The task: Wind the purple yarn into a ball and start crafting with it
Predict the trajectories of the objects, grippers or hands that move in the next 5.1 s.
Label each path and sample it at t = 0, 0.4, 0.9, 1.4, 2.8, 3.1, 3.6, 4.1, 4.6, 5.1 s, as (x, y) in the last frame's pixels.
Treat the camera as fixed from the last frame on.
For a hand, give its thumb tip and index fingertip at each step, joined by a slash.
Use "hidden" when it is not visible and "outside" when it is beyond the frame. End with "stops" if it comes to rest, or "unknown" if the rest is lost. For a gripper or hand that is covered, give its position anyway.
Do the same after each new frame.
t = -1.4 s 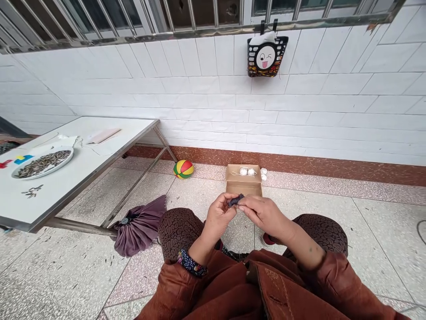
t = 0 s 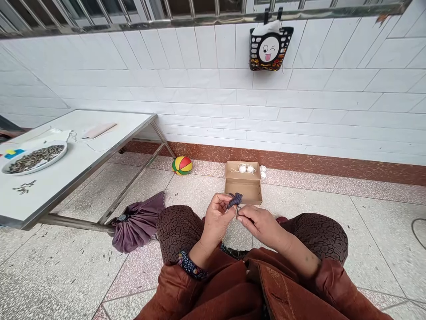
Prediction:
purple yarn bundle: (235, 200) (246, 214) (228, 195) (237, 202) (245, 212) (234, 201) (247, 216) (234, 203) (241, 210) (234, 205)
left hand: (236, 207)/(231, 202) (244, 218)/(241, 213) (229, 201)/(223, 198) (236, 209)/(230, 205) (241, 217)/(237, 199) (235, 209)/(229, 195) (243, 221)/(241, 201) (236, 209)/(235, 202) (241, 215)/(239, 202) (237, 211)/(236, 202)
right hand: (239, 218)/(239, 222) (245, 200)/(244, 207) (237, 227)/(235, 229) (241, 207)/(239, 212) (244, 196)/(242, 201) (239, 215)/(239, 220) (244, 197)/(242, 202) (239, 223)/(239, 226) (244, 199)/(244, 205) (239, 219)/(239, 222)

